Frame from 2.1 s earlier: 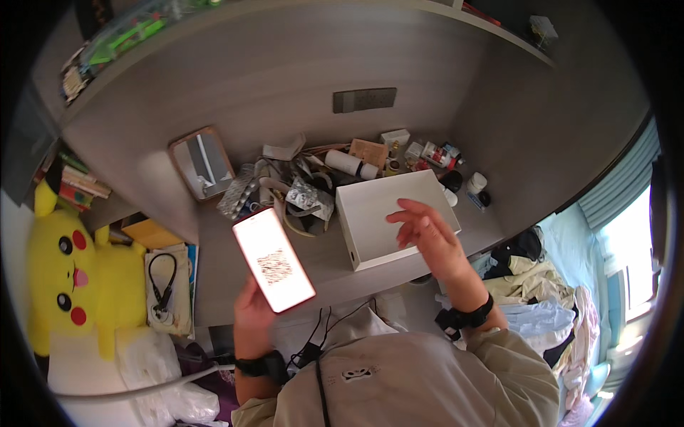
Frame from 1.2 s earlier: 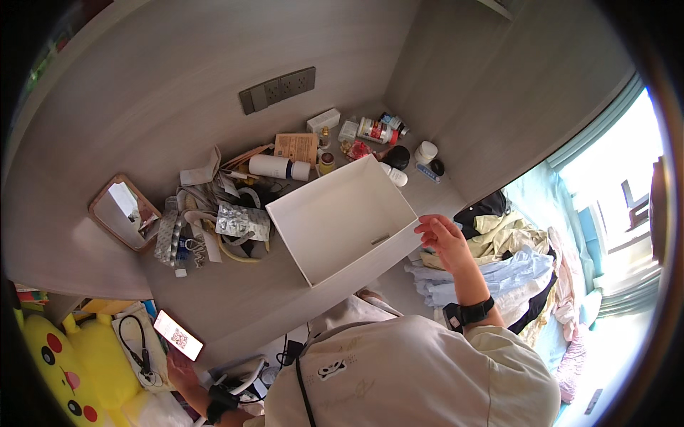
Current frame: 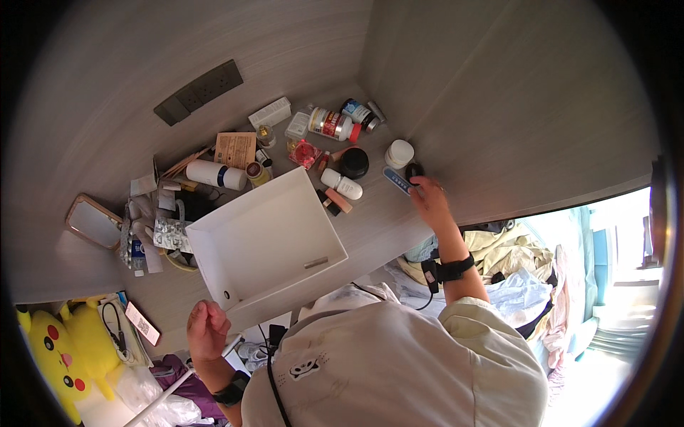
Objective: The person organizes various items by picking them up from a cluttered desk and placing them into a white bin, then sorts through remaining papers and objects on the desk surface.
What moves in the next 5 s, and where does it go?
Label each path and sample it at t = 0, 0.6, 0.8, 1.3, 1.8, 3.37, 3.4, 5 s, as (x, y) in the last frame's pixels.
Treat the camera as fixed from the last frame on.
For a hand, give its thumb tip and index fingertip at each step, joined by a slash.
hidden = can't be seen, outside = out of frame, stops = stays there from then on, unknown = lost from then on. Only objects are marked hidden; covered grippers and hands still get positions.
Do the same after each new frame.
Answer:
small white jar: (399, 154) (401, 152) (393, 154) (230, 232) (223, 238) (212, 243) stops
round black jar: (354, 163) (354, 163) (354, 163) (354, 163) (354, 163) (256, 200) (241, 223) (222, 270)
left hand: (199, 304)/(210, 314) (220, 299)/(229, 304) (225, 293)/(236, 296) (228, 293)/(237, 295) (228, 298)/(233, 296) (224, 294)/(231, 293) (225, 293)/(232, 293) (206, 266)/(213, 268)
right hand: (414, 191)/(414, 180) (395, 159)/(403, 136) (393, 160)/(400, 134) (238, 250)/(218, 212) (239, 246)/(218, 235) (274, 208)/(278, 153) (257, 227)/(255, 171) (262, 179)/(261, 162)

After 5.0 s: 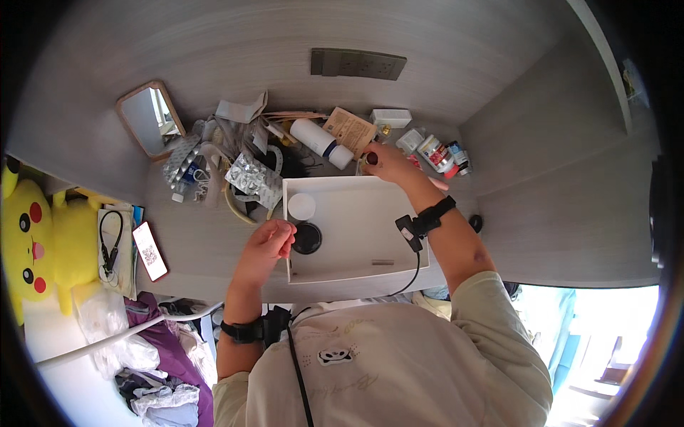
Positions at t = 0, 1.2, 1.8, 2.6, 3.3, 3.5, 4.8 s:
tall white bottle with navy band: (322, 143) (355, 138) (362, 213) (357, 231) (405, 192) stops
white supplement bottle with red cap: (437, 156) (437, 156) (437, 156) (437, 156) (437, 156) (437, 156) (470, 161)
left hand: (287, 227)/(292, 232) (296, 259)/(298, 255) (356, 238)/(354, 197) (355, 258)/(354, 225) (310, 225)/(320, 223) (283, 226)/(287, 236) (272, 248)/(278, 240)
right hand: (363, 170)/(365, 155) (380, 154)/(387, 136) (376, 228)/(375, 191) (345, 252)/(374, 194) (389, 202)/(416, 170) (387, 203)/(409, 174) (477, 189)/(492, 174)

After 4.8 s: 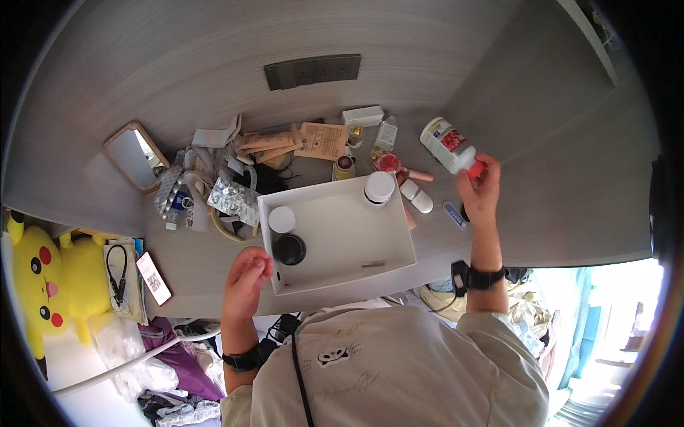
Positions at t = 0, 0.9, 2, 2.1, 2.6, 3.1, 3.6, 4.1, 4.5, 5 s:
white supplement bottle with red cap: (450, 147) (380, 226) (387, 221) stops
dark bottle with blue label: (441, 146) (441, 146) (441, 146) (441, 146) (441, 146) (436, 141) (398, 245) (390, 255) stops
left hand: (256, 262)/(260, 254) (340, 246)/(333, 209) (373, 232)/(352, 202) (376, 225)/(353, 197) (367, 223)/(350, 198) (336, 252)/(335, 233) (371, 263)/(375, 222) (357, 269)/(361, 239) (348, 267)/(352, 250) (334, 259)/(342, 243)
right hand: (461, 175)/(474, 157) (376, 238)/(387, 214) (380, 194)/(383, 166) (378, 197)/(382, 168) (417, 169)/(426, 148) (438, 156)/(452, 142) (423, 256)/(426, 227) (400, 269)/(404, 239) (386, 261)/(395, 240) (425, 199)/(428, 186)

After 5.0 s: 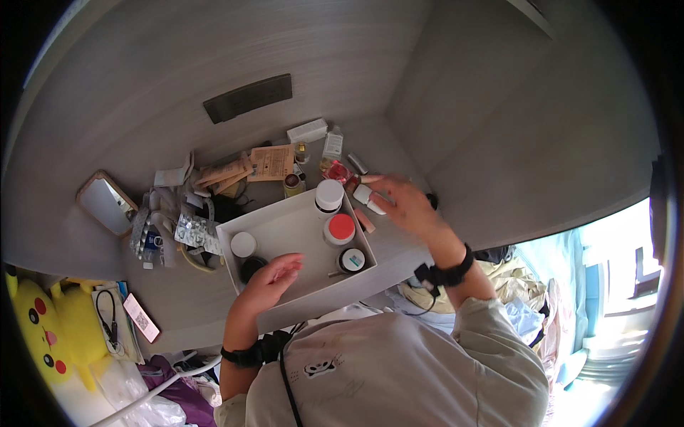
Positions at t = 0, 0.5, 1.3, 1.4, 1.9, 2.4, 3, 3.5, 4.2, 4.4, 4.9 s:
small white carton: (307, 131) (306, 133) (329, 172) (321, 214) (299, 216) (301, 213) (300, 205) stops
clear plastic bottle: (332, 144) (332, 144) (332, 144) (332, 144) (332, 144) (332, 144) (332, 144) (331, 144) (322, 224) (305, 231) (306, 229)
left hand: (296, 275)/(301, 258) (275, 289)/(277, 273) (291, 274)/(286, 243) (296, 268)/(287, 229) (289, 225)/(275, 205) (295, 226)/(284, 206) (287, 236)/(272, 217) (285, 244)/(275, 227) (305, 251)/(303, 223) (303, 254)/(297, 223) (305, 242)/(298, 224)
right hand: (374, 201)/(375, 187) (324, 137)/(316, 122) (355, 193)/(355, 169) (348, 232)/(344, 206) (378, 242)/(380, 225) (392, 231)/(388, 223) (339, 142)/(336, 132) (320, 147)/(340, 132) (317, 243)/(327, 200) (304, 249)/(313, 211) (413, 201)/(415, 187)

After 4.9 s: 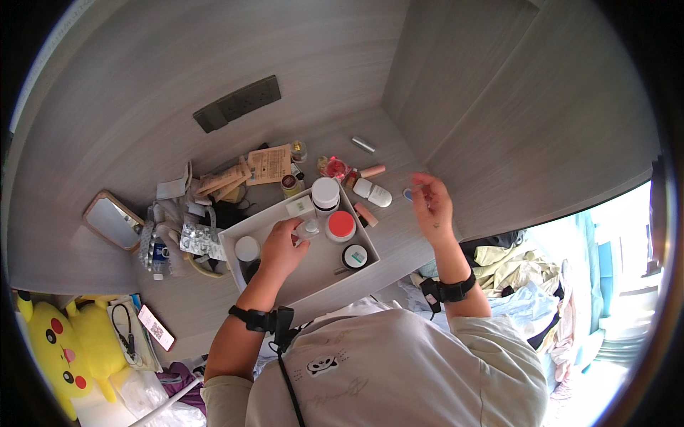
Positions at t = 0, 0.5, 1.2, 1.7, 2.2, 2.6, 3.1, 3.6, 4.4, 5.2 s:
small white oval bottle: (373, 192) (373, 192) (369, 192) (379, 209) (323, 265) (327, 267) (333, 271) stops
red glass perfume bottle: (336, 168) (336, 168) (336, 168) (336, 168) (336, 168) (336, 168) (336, 168) (334, 169) (281, 276) (291, 280)
left hand: (308, 241)/(300, 223) (305, 240)/(293, 226) (283, 251)/(282, 245) (285, 264)/(290, 263) (316, 273)/(321, 264) (322, 278)/(331, 263) (295, 278)/(296, 261) (291, 292)/(289, 276) (243, 277)/(245, 276) (252, 289)/(254, 284)
right hand: (413, 191)/(414, 177) (450, 191)/(450, 183) (375, 202)/(374, 186) (396, 212)/(393, 194) (331, 273)/(328, 260) (336, 275)/(342, 267) (368, 170)/(364, 158) (339, 184)/(330, 159) (290, 285)/(282, 251) (298, 289)/(290, 269)

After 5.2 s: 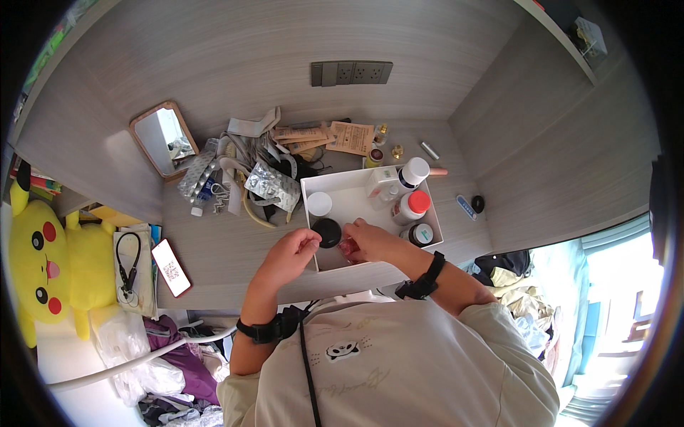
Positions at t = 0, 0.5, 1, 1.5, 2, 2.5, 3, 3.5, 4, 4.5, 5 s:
red glass perfume bottle: (349, 247) (346, 247) (368, 249) (377, 248) (384, 245) stops
pink lip gloss tube: (437, 172) (437, 172) (437, 172) (437, 172) (437, 174) (436, 168) (428, 182) (418, 200) (403, 226) (403, 226) hidden
left hand: (317, 243)/(318, 240) (317, 241)/(319, 237) (316, 241)/(318, 237) (317, 240)/(317, 236) (335, 241)/(334, 243) (346, 258)/(347, 258) (356, 250)/(356, 246) (354, 254)/(353, 251) (347, 265)/(348, 264) (350, 271)/(349, 270) (365, 253)/(365, 251)
right hand: (351, 259)/(347, 238) (348, 257)/(351, 236) (369, 247)/(366, 238) (385, 248)/(379, 239) (451, 177)/(446, 168) (439, 175)/(436, 168) (392, 229)/(390, 220) (399, 236)/(398, 234) (436, 162)/(433, 155) (444, 154)/(446, 143) (390, 220)/(386, 209)

